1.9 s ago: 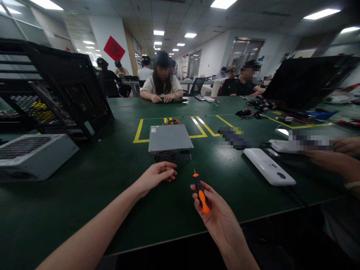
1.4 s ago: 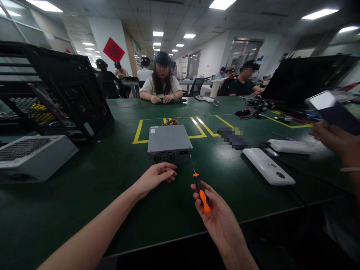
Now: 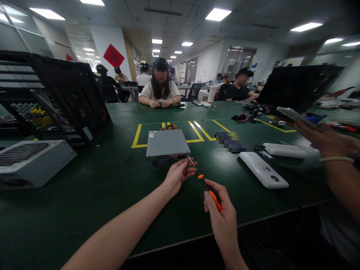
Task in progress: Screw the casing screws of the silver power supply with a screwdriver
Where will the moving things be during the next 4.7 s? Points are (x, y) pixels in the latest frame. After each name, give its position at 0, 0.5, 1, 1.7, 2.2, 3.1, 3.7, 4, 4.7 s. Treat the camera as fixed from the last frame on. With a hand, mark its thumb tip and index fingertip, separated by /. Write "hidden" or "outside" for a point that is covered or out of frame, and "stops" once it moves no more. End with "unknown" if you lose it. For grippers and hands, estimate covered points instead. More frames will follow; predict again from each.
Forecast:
orange and black screwdriver: (205, 184) (204, 186) (199, 185) (191, 182) (189, 185) stops
left hand: (189, 161)/(193, 159) (188, 162)/(192, 161) (187, 163)/(191, 164) (178, 162)/(182, 162) (179, 160)/(181, 160) (179, 159)/(182, 159) stops

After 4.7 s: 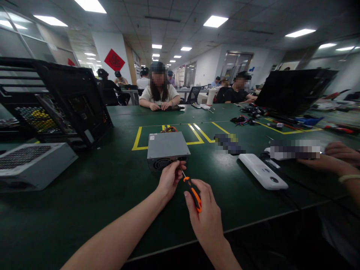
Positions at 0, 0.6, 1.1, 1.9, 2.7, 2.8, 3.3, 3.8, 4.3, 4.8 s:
orange and black screwdriver: (190, 186) (190, 186) (188, 187) (205, 203) (206, 202) (207, 202) (205, 197) (200, 187) (198, 185) (202, 187)
left hand: (181, 161)/(185, 162) (182, 160)/(185, 163) (179, 162)/(186, 162) (186, 168)/(190, 164) (188, 168)/(192, 165) (188, 167)/(192, 165) (184, 161)/(192, 165) (182, 161)/(192, 163) (185, 166)/(186, 165) (185, 166)/(190, 167)
right hand: (189, 194)/(190, 181) (191, 194)/(185, 184) (191, 196)/(185, 189) (207, 214)/(204, 208) (211, 214)/(208, 209) (210, 213)/(208, 206) (205, 211)/(201, 196) (201, 198)/(197, 186) (202, 197)/(202, 185) (206, 201)/(205, 192)

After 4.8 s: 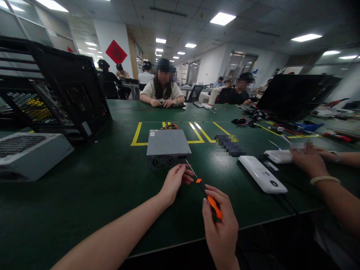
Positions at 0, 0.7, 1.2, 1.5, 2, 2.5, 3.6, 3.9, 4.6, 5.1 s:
orange and black screwdriver: (203, 187) (207, 197) (206, 195) (204, 189) (202, 185) (200, 185) stops
left hand: (185, 165)/(191, 166) (185, 163)/(189, 165) (184, 162)/(190, 164) (185, 166)/(186, 159) (187, 168)/(187, 159) (189, 170)/(192, 168) (198, 172)/(198, 178) (197, 172)/(197, 179) (196, 170)/(198, 176) (196, 169)/(197, 175)
right hand: (207, 202)/(206, 193) (212, 212)/(210, 203) (208, 210)/(206, 194) (207, 203)/(205, 189) (204, 200)/(204, 186) (205, 196)/(205, 184) (200, 195)/(203, 188) (197, 196)/(203, 184) (198, 197)/(197, 190) (197, 197)/(198, 187)

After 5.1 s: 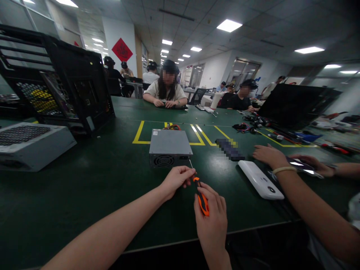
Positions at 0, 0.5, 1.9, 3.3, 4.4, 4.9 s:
orange and black screwdriver: (199, 186) (198, 186) (199, 186) (204, 185) (206, 183) (207, 183)
left hand: (196, 170)/(197, 176) (195, 169)/(196, 175) (191, 171)/(193, 169) (189, 169)/(190, 162) stops
right hand: (197, 196)/(198, 188) (196, 196)/(199, 188) (197, 195)/(199, 185) (205, 189)/(212, 179) stops

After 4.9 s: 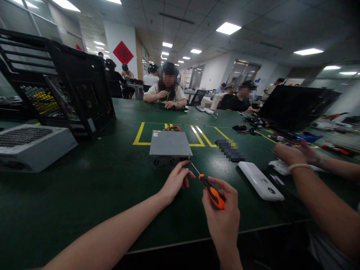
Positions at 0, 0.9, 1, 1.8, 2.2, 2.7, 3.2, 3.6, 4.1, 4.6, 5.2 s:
orange and black screwdriver: (206, 184) (200, 186) (196, 186) (190, 186) stops
left hand: (189, 169)/(190, 162) (183, 168)/(185, 166) (181, 167)/(183, 165) (181, 161)/(183, 164) (184, 162)/(184, 165) (183, 162)/(184, 164) (183, 163)/(185, 164) stops
right hand: (205, 190)/(214, 180) (202, 194)/(207, 183) (198, 194)/(201, 182) (191, 194)/(191, 184) (193, 193)/(192, 186) (192, 194)/(195, 187) (192, 195)/(194, 184) (193, 196)/(195, 186) (191, 195)/(192, 183) (191, 196)/(197, 184) (190, 197)/(189, 188)

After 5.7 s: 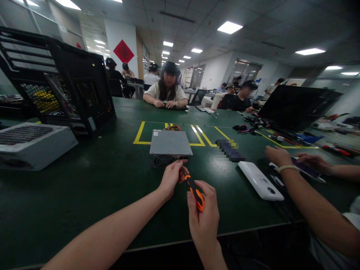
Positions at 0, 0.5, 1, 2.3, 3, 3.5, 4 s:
right hand: (190, 193)/(194, 182) (191, 195)/(192, 182) (192, 194)/(193, 181) (188, 194)/(187, 188) (190, 193)/(191, 181) (192, 193)/(195, 181) (190, 194)/(188, 181)

